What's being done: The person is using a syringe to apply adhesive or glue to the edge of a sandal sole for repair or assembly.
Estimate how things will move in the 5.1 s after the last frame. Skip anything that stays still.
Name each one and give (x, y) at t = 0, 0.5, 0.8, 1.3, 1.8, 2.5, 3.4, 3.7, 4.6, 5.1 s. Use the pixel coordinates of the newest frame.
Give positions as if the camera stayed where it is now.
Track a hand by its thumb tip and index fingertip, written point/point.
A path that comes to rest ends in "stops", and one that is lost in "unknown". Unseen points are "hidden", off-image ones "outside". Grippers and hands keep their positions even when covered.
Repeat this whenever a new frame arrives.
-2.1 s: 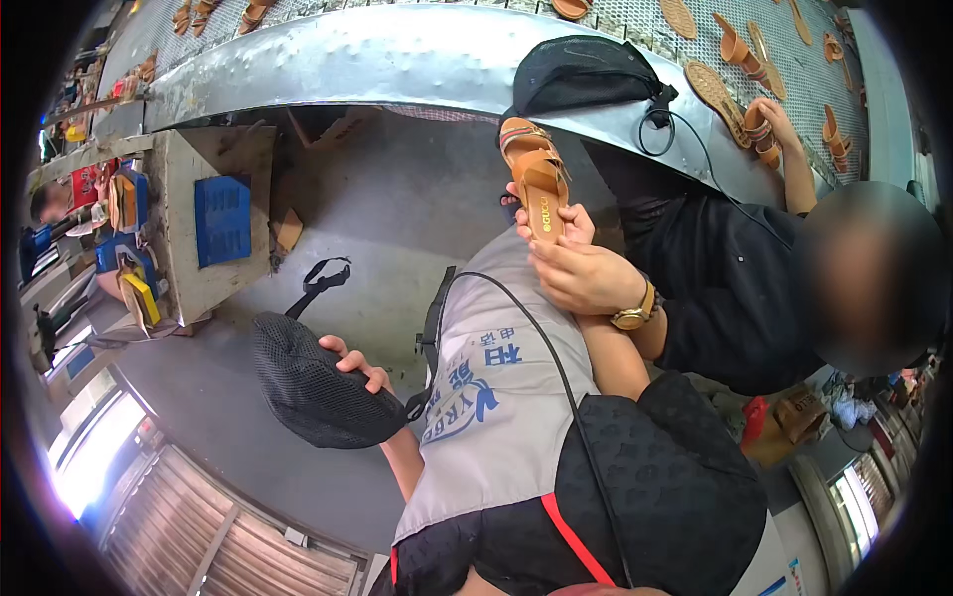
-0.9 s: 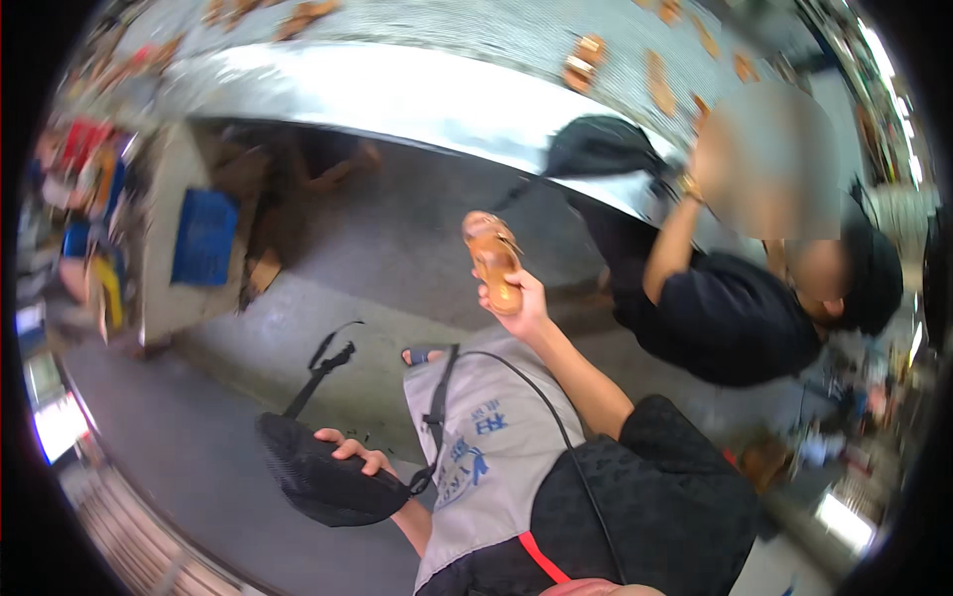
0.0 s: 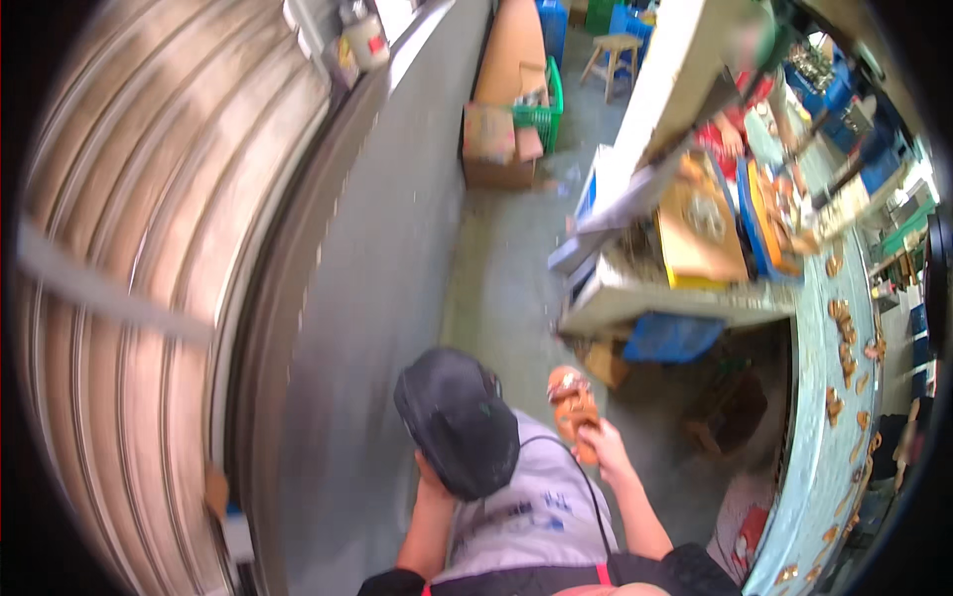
tan buckled sandal: (575, 413) (518, 208) (562, 161) (632, 99) (690, 82) (690, 82) (690, 82) (690, 82) (694, 77) (683, 65)
black waist bag: (456, 422) (454, 155) (495, 91) (565, 26) outside outside (704, 20) (699, 19) (690, 14) (682, 9)
left hand: (419, 431)/(456, 408) (434, 162)/(455, 157) (475, 88)/(493, 91) (558, 20)/(570, 27) outside outside (715, 16)/(721, 20) (709, 12)/(717, 17) (691, 12)/(695, 15) (683, 10)/(687, 13)
right hand: (582, 430)/(580, 420) (523, 206)/(520, 210) (558, 155)/(553, 160) (634, 92)/(630, 95) (647, 83)/(643, 86) (594, 59)/(592, 63) (594, 63)/(593, 65) (625, 74)/(625, 76) (683, 82)/(685, 83) (673, 72)/(675, 76)

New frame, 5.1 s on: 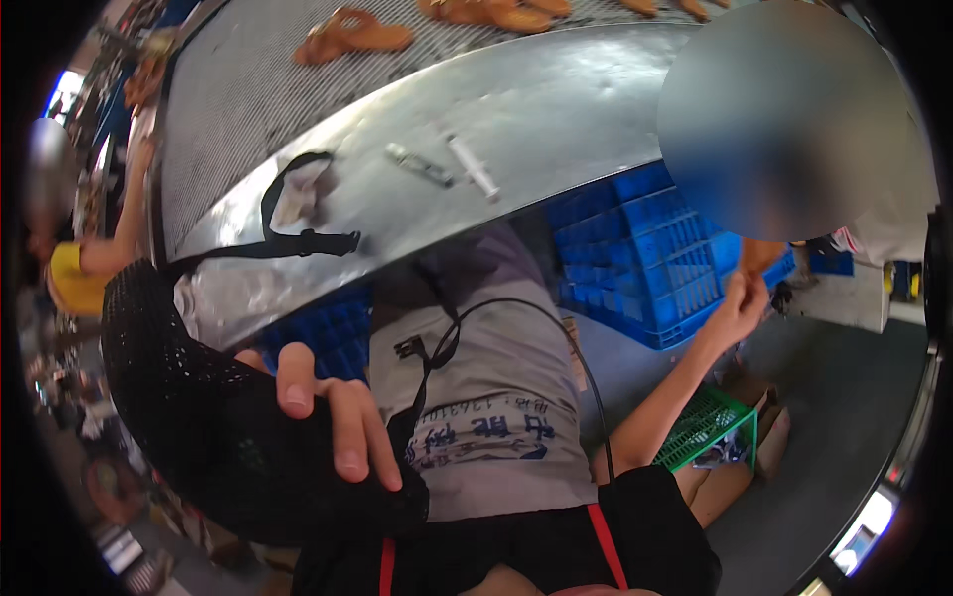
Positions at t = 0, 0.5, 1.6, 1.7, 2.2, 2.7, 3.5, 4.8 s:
tan buckled sandal: (759, 256) (604, 96) stops
black waist bag: (238, 432) (239, 439) (757, 336) (740, 321) (740, 300) (744, 370) (755, 420) (715, 242)
left hand: (220, 398)/(266, 363) (240, 419)/(284, 394) (753, 375)/(767, 295) (736, 352)/(739, 283) (726, 331)/(717, 281) (457, 338)/(468, 330) (427, 304)/(429, 297) (428, 292)/(445, 279)
right hand: (741, 275)/(753, 269) (623, 155)/(657, 130) (770, 391)/(773, 358) (757, 375)/(752, 337) (727, 341)/(715, 306) (769, 295)/(738, 290) (779, 348)/(763, 317) (731, 237)/(726, 229)

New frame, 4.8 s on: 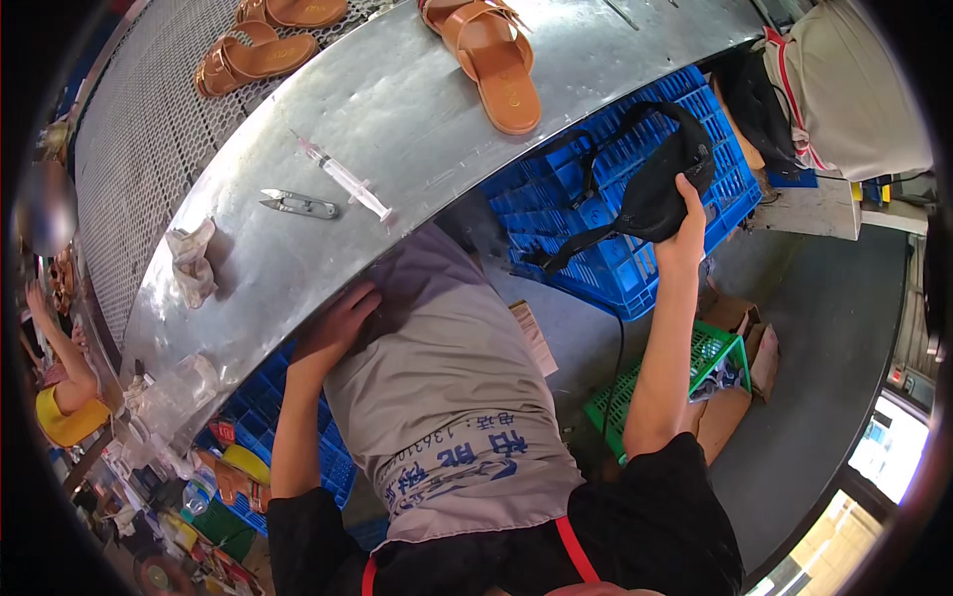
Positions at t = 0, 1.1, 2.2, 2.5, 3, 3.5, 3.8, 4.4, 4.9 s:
black waist bag: (664, 182) (642, 176) stops
clear plastic syringe: hidden (399, 388) (423, 370) (438, 357) (443, 345) (442, 365) (412, 390) (373, 385) (377, 385)
left hand: (359, 316)/(372, 297) (407, 397)/(402, 370) (394, 359)/(402, 343) (423, 345)/(437, 335) (422, 318)/(443, 321) (414, 332)/(430, 332) (378, 343)/(402, 337) (332, 337)/(349, 320) (274, 305)/(288, 298)
right hand: (682, 177)/(674, 166) (545, 306)/(534, 286) (452, 383)/(445, 363) (450, 393)/(454, 383) (455, 390)/(463, 387) (478, 405)/(472, 405) (451, 407)/(450, 417) (425, 387)/(425, 409) (431, 368)/(442, 415)

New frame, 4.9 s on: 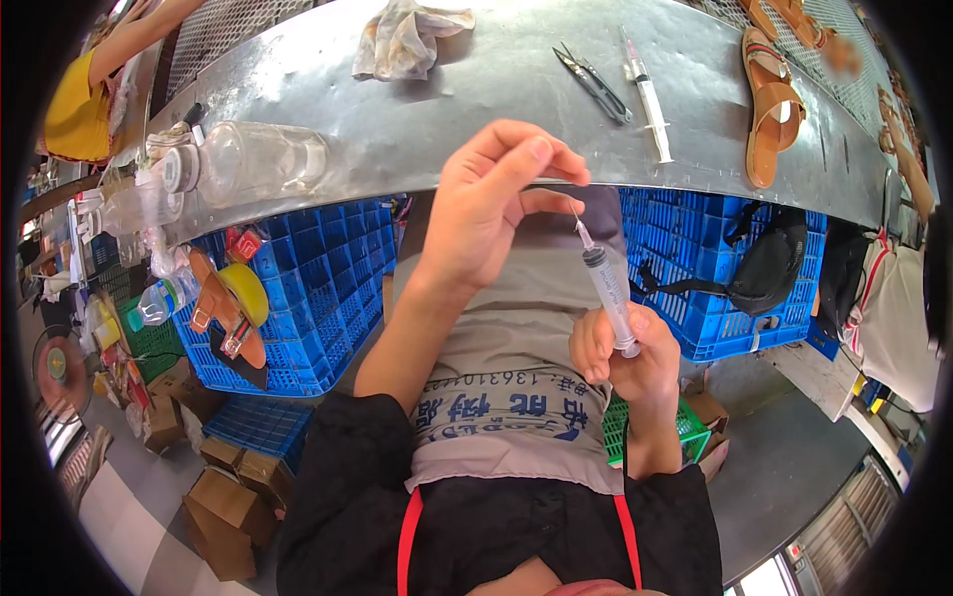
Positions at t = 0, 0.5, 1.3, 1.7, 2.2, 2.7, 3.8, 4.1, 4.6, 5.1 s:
clear plastic syringe: (609, 298) (608, 296) (390, 114) (314, 66) stops
tan buckled sandal: outside outside outside outside outside (534, 331) (539, 243) (550, 174) (549, 147) outside
left hand: (535, 147)/(552, 153) (540, 177)/(558, 202) (421, 268)/(428, 292) (471, 286)/(466, 320) (491, 280)/(519, 280) (488, 175)/(621, 199) (478, 60)/(550, 99) outside outside (416, 142)/(425, 121)
right hand: (642, 310)/(602, 357) (630, 317)/(593, 346) (387, 147)/(419, 135) outside outside (625, 363)/(601, 362) (637, 344)/(552, 259) (673, 364)/(576, 166) (639, 346)/(583, 142) outside

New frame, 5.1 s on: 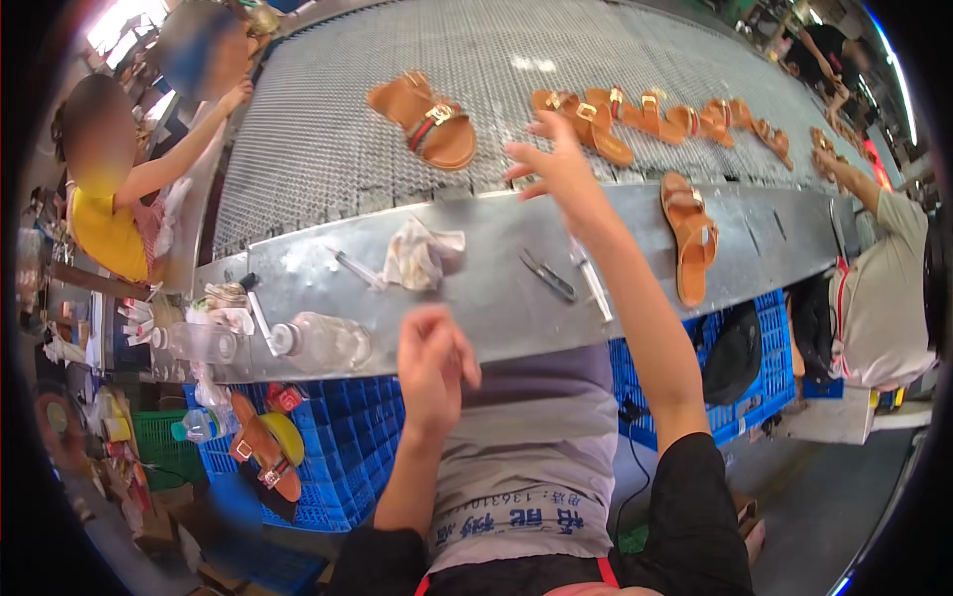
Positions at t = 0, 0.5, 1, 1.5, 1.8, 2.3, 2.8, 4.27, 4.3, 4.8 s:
tan buckled sandal: (584, 125) (586, 125) (523, 389) (535, 397) (542, 397) (534, 392) (539, 285) (436, 123) stops
tan buckled sandal: (643, 116) (643, 116) (643, 116) (643, 116) (643, 116) (643, 116) (643, 116) (491, 451) (490, 453) (502, 436)
left hand: (439, 333)/(443, 317) (517, 437)/(520, 412) (433, 311)/(513, 268) (479, 310)/(552, 286) (483, 273)/(550, 276) (484, 288)/(542, 291) (452, 331)/(533, 293) (480, 335)/(581, 340) (493, 348)/(586, 360) (503, 339)/(575, 351)
right hand: (521, 148)/(542, 120) (586, 113)/(597, 131) (560, 464)/(546, 459) (585, 504)/(571, 433) (574, 536)/(563, 423) (545, 528)/(558, 395) (568, 417)/(568, 316) (584, 491)/(589, 464) (580, 493)/(586, 467) (572, 482)/(582, 459)

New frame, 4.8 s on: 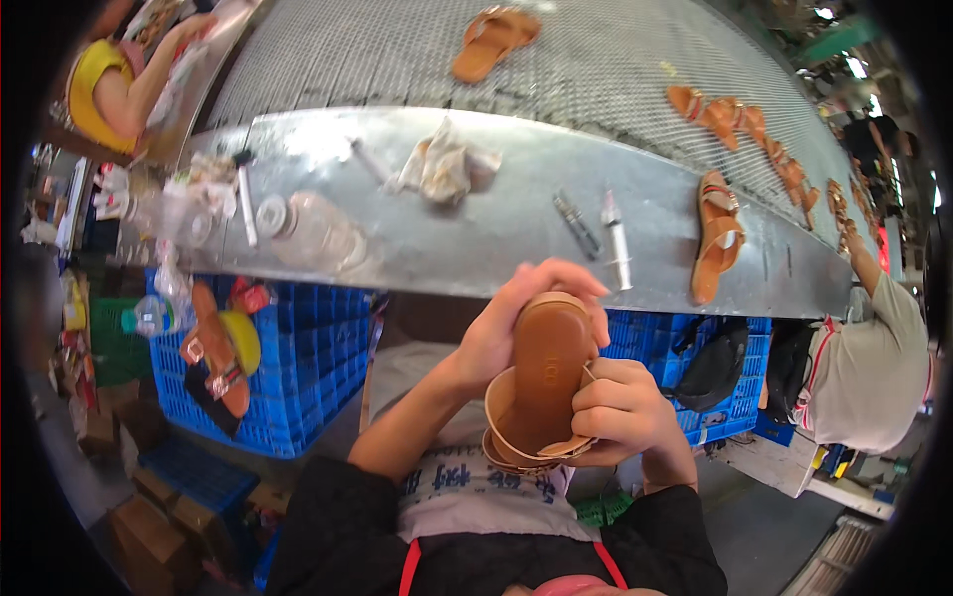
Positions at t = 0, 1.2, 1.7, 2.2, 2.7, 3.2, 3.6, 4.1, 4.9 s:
tan buckled sandal: (542, 384) (534, 15) stops
tan buckled sandal: (704, 113) (704, 113) (662, 75) outside outside outside outside outside outside
left hand: (526, 271)/(598, 304) (515, 276)/(515, 244) (585, 165)/(593, 136) outside outside outside outside outside outside
right hand: (558, 448)/(577, 425) (679, 91)/(708, 88) (669, 81)/(671, 83) (614, 30)/(582, 18) (629, 126)/(656, 11) (623, 119)/(642, 45) (642, 119)/(640, 102) (630, 86)/(644, 101) (675, 19)/(644, 62)

